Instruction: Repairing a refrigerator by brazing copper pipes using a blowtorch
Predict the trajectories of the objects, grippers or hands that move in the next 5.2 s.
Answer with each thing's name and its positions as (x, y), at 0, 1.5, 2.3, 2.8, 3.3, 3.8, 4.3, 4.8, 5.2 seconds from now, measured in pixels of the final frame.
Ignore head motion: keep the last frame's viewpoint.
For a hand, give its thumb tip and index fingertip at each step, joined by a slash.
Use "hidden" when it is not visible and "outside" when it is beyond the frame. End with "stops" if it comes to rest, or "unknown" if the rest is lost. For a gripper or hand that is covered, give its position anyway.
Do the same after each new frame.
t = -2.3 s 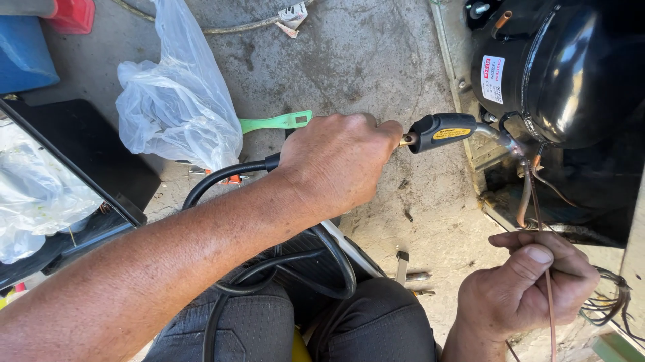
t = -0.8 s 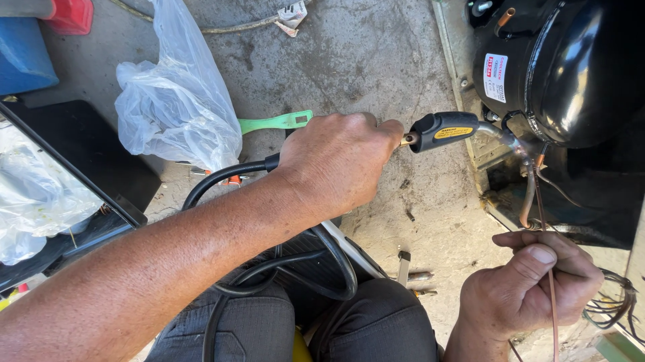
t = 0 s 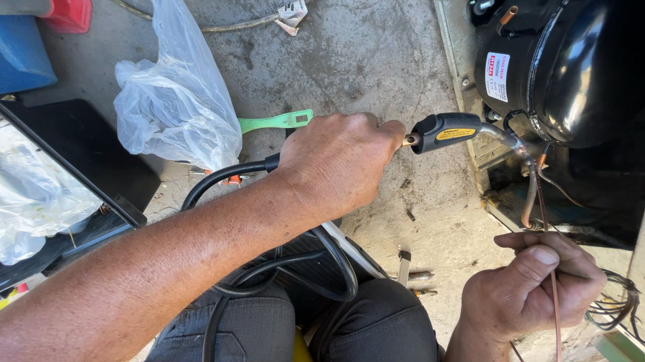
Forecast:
left hand: (357, 160)/(383, 146) (354, 162)/(380, 145) (370, 161)/(378, 144) (371, 164)/(376, 144) (371, 162)/(376, 145) (360, 164)/(375, 147) stops

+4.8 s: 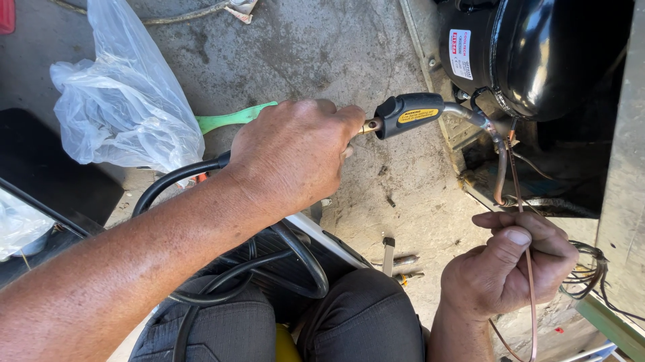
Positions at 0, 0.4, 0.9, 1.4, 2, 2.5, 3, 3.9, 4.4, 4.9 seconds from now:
thin copper brazing rod: (528, 257) (528, 255) (527, 255) (531, 255) (523, 250) (528, 252) (521, 245) (515, 241) stops
right hand: (522, 229)/(525, 226) (521, 229)/(525, 228) (520, 229)/(524, 226) (523, 227)/(533, 229) (514, 224)/(525, 223) (519, 226)/(530, 236) (512, 215)/(518, 223) (508, 210)/(513, 218) stops

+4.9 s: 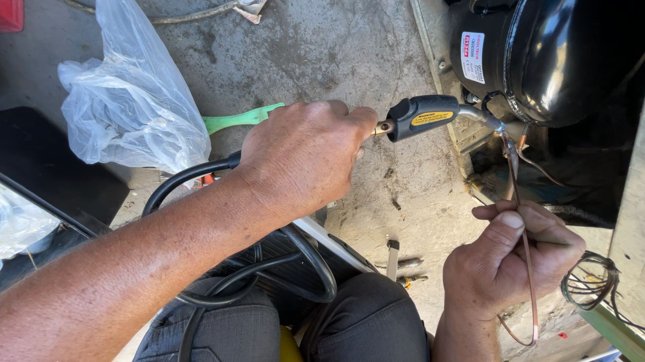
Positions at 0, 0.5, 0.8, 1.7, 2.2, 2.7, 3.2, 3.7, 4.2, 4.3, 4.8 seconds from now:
thin copper brazing rod: (527, 248) (528, 249) (530, 250) (531, 246) (534, 245) (536, 245) (559, 241) stops
right hand: (518, 219)/(526, 224) (519, 219)/(526, 226) (523, 219)/(527, 226) (524, 214)/(528, 222) (529, 214)/(531, 224) (527, 211)/(532, 221) (546, 209)/(549, 211) (551, 207)/(552, 208) (548, 207)/(550, 206) stops

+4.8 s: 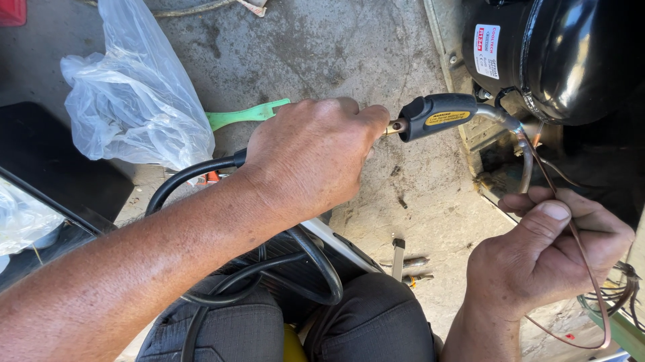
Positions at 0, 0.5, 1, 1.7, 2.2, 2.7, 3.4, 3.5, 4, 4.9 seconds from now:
thin copper brazing rod: (579, 241) (574, 239) (574, 238) (579, 238) (571, 238) (563, 236) (557, 235) (556, 235) (554, 232) (548, 234)
right hand: (563, 210)/(568, 206) (561, 207)/(562, 210) (561, 205)/(561, 207) (567, 205)/(567, 209) (555, 209)/(560, 208) (550, 204)/(550, 205) (545, 207)/(546, 207) (544, 205)/(544, 210) (543, 202)/(546, 199) (538, 203)/(539, 199)

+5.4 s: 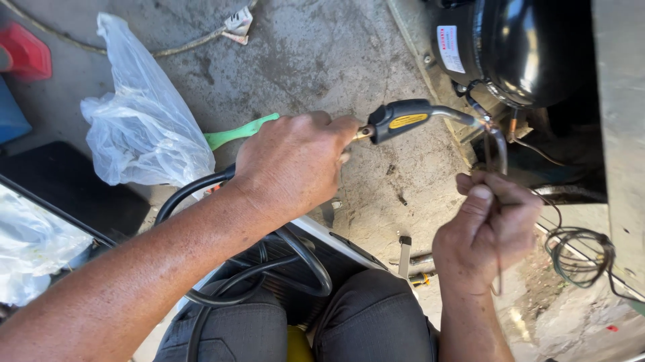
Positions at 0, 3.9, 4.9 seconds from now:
black gas blowtorch with yellow label: (385, 122) (343, 89) (339, 90)
thin copper brazing rod: (495, 219) hidden (440, 165)
left hand: (328, 161)/(337, 144) (316, 134)/(320, 118) (315, 139)/(319, 108)
right hand: (490, 185)/(490, 180) (421, 172)/(414, 166) (432, 168)/(437, 176)

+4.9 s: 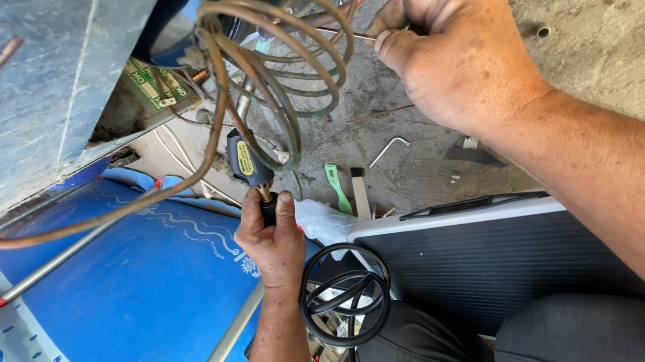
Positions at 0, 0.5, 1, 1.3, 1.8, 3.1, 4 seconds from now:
thin copper brazing rod: (371, 38) (370, 40) (372, 47) (372, 46) (374, 51) (367, 48) (365, 51)
right hand: (385, 43)/(381, 54) (382, 46)/(380, 61) (383, 47)/(379, 65) (383, 49)/(378, 64) (386, 51)/(378, 67) (380, 52)/(368, 68) (384, 58)/(371, 76)

